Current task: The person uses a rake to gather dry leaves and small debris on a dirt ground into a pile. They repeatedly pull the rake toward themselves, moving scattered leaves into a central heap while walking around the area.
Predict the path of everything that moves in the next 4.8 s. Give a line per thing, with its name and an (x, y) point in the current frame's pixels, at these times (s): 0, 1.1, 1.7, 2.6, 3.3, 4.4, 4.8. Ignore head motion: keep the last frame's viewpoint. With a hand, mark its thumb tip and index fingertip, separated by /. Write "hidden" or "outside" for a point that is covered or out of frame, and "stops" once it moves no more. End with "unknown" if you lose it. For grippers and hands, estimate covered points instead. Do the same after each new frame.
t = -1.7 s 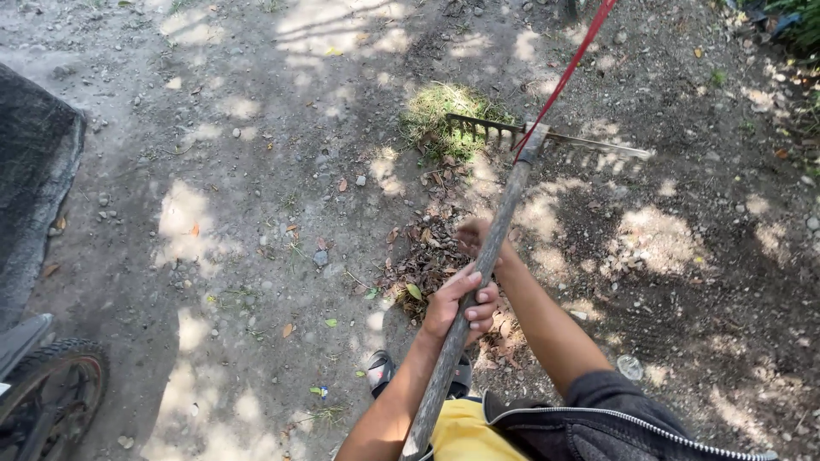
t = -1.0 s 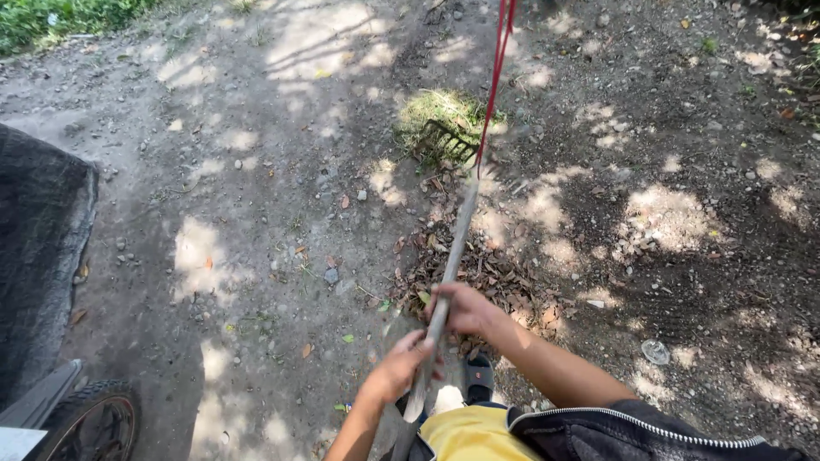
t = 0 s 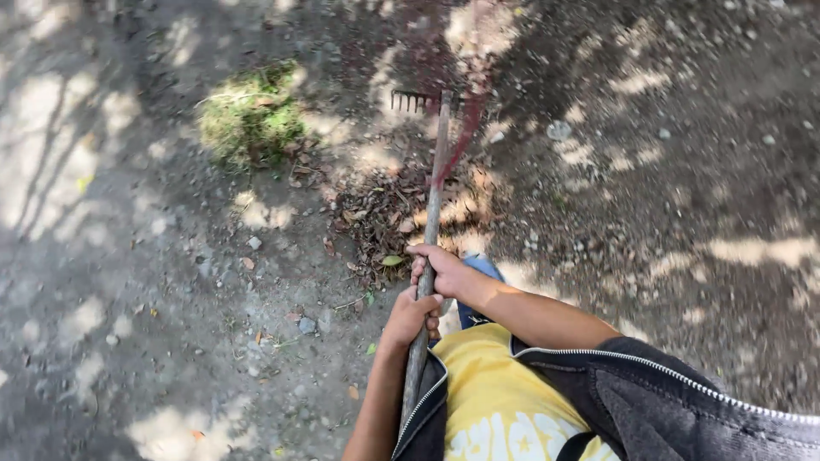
wooden-handled metal rake: (432, 224) (529, 332) (647, 348) (632, 371) (598, 377) (512, 382) (506, 371)
left hand: (440, 299)/(435, 299) (488, 387)/(484, 386) (631, 387)/(625, 381) (586, 401)/(578, 392) (552, 402)/(547, 404) (449, 423)/(457, 399) (438, 414)/(442, 377)
right hand: (405, 250)/(418, 256) (482, 339)/(482, 344) (589, 335)/(578, 338) (593, 370)/(584, 372) (555, 367)/(545, 369) (465, 384)/(464, 386) (450, 371)/(449, 373)

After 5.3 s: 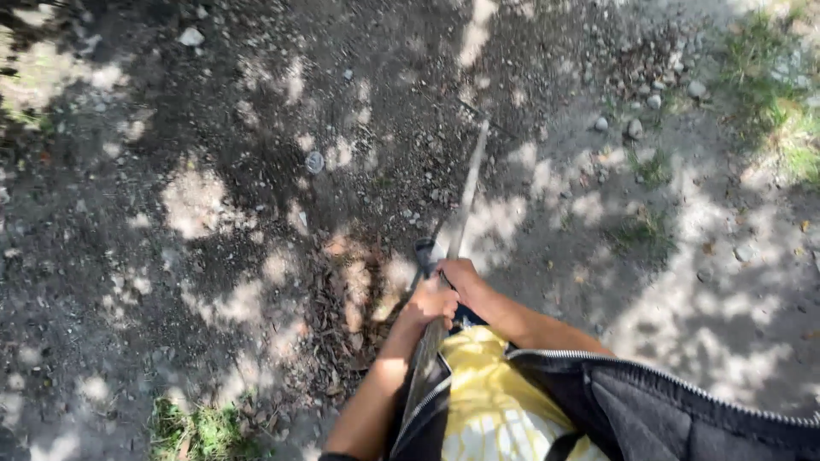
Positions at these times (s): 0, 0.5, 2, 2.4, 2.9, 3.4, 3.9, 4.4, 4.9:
wooden-handled metal rake: (459, 230) (433, 150) (300, 106) (276, 95) (228, 50) outside outside outside outside
left hand: (438, 271)/(467, 293) (411, 201)/(413, 189) (220, 92)/(220, 90) (191, 83)/(205, 91) (154, 27)/(161, 33) outside outside outside outside
right hand: (435, 266)/(440, 270) (399, 171)/(398, 183) (265, 99)/(267, 119) (222, 79)/(230, 102) (201, 34)/(214, 63) outside outside outside outside/(158, 9)

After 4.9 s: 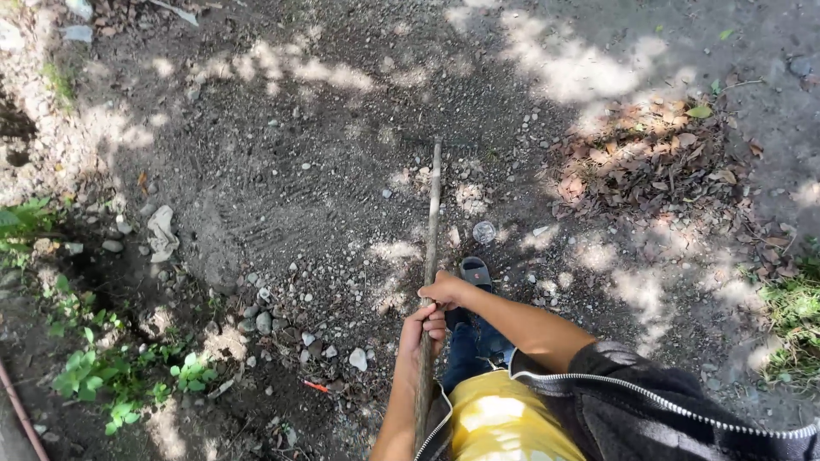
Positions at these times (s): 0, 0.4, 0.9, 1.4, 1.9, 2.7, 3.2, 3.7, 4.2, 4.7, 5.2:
wooden-handled metal rake: (432, 243) (429, 280) (496, 204) (484, 224) (469, 242) (410, 347) (413, 328) (404, 363) (401, 359) (379, 351) (369, 385)
left hand: (436, 305)/(432, 308) (440, 389)/(435, 384) (493, 254)/(484, 254) (468, 329)/(465, 325) (465, 297)/(464, 296) (384, 459)/(381, 450) (404, 394)/(400, 398) outside outside/(388, 457) (380, 433)/(377, 428) outside
right hand: (418, 292)/(437, 284) (408, 361)/(415, 351) (468, 236)/(495, 228) (447, 299)/(458, 298) (441, 277)/(450, 284) (356, 425)/(379, 414) (386, 376)/(391, 375) (373, 438)/(369, 443) (367, 420)/(376, 416) (353, 408)/(371, 395) (352, 447)/(354, 446)

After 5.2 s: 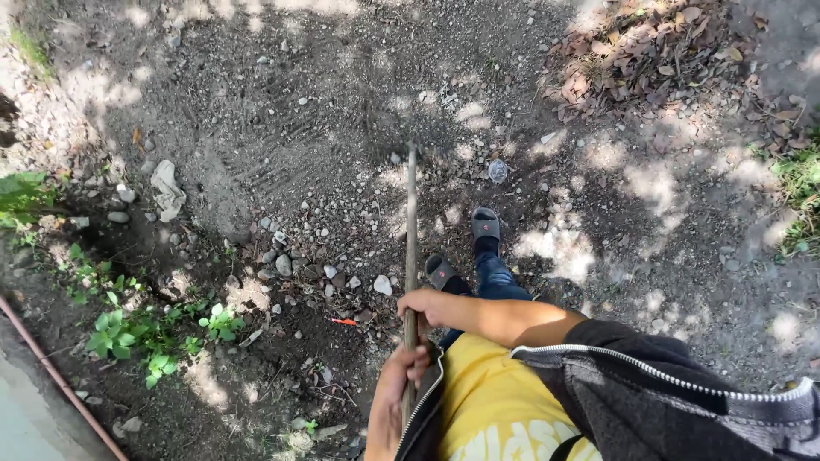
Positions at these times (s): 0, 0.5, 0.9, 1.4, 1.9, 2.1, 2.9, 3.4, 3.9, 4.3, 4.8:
wooden-handled metal rake: (411, 250) (467, 208) (465, 231) (455, 235) (454, 285) (451, 284) (476, 315) (473, 334) (445, 318) (421, 350) (427, 316)
left hand: (425, 349)/(427, 341) (469, 270)/(472, 264) (462, 298)/(460, 302) (453, 309)/(453, 303) (459, 419)/(459, 406) (470, 411)/(470, 402) (522, 442)/(516, 433) (529, 457)/(521, 446) (484, 390)/(477, 385) outside/(450, 460) (430, 389)/(431, 394)
right hand: (402, 315)/(403, 314) (446, 252)/(448, 248) (434, 282)/(445, 283) (429, 280)/(442, 280) (433, 383)/(439, 381) (439, 382)/(443, 378) (480, 408)/(489, 411) (484, 422)/(496, 429) (448, 378)/(455, 360) (423, 435)/(424, 443) (408, 368)/(421, 356)

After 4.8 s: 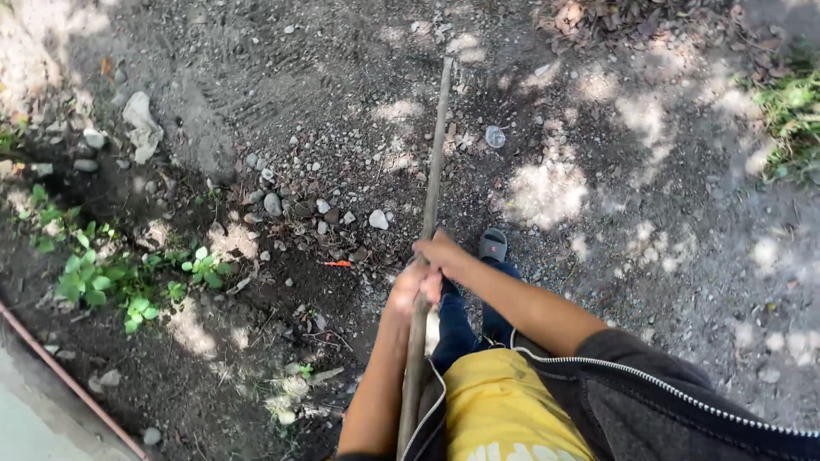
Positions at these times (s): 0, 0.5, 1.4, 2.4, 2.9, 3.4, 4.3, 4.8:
wooden-handled metal rake: (432, 195) (421, 243) (557, 199) (734, 214) (621, 151) (612, 73) outside outside
left hand: (437, 266)/(438, 271) (417, 377)/(423, 361) (522, 287)/(517, 272) (652, 204)/(657, 200) (525, 103)/(535, 101) (541, 27)/(544, 38) outside outside
right hand: (412, 250)/(425, 246) (396, 326)/(398, 326) (501, 243)/(498, 248) (664, 182)/(666, 192) (554, 104)/(552, 102) (559, 30)/(543, 36) outside outside

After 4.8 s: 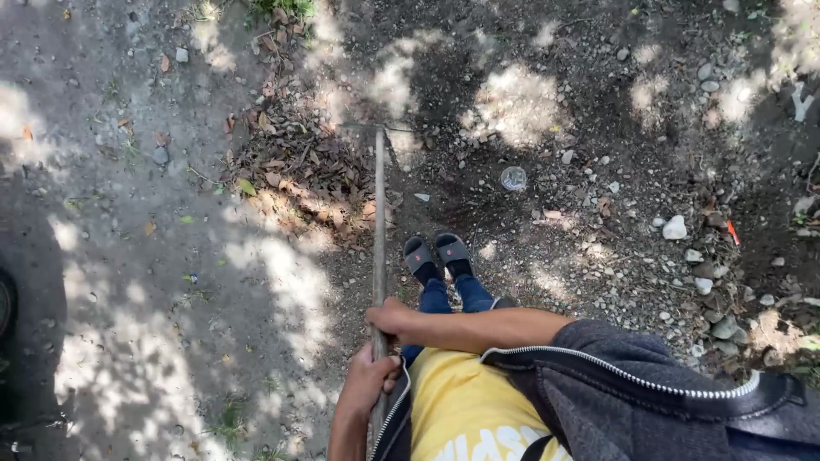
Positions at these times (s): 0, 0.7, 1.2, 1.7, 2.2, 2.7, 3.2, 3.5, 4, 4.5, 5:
wooden-handled metal rake: (379, 243) (447, 195) (456, 204) (432, 208) (374, 217) (320, 243) (338, 216) (349, 223) (358, 227) (356, 226) (337, 226)
left hand: (397, 360)/(392, 354) (447, 279)/(446, 270) (450, 298)/(449, 290) (423, 325)/(419, 315) (331, 329)/(335, 325) (262, 339)/(267, 333) (288, 302)/(291, 298) (292, 306)/(297, 302) (306, 302)/(314, 290) (303, 310)/(310, 304) (269, 329)/(277, 324)
right hand: (369, 317)/(369, 320) (420, 237)/(422, 243) (426, 253)/(424, 262) (401, 275)/(399, 285) (328, 269)/(345, 272) (287, 281)/(283, 289) (309, 253)/(317, 254) (314, 259)/(320, 261) (327, 255)/(322, 260) (318, 260)/(335, 263) (289, 278)/(296, 276)

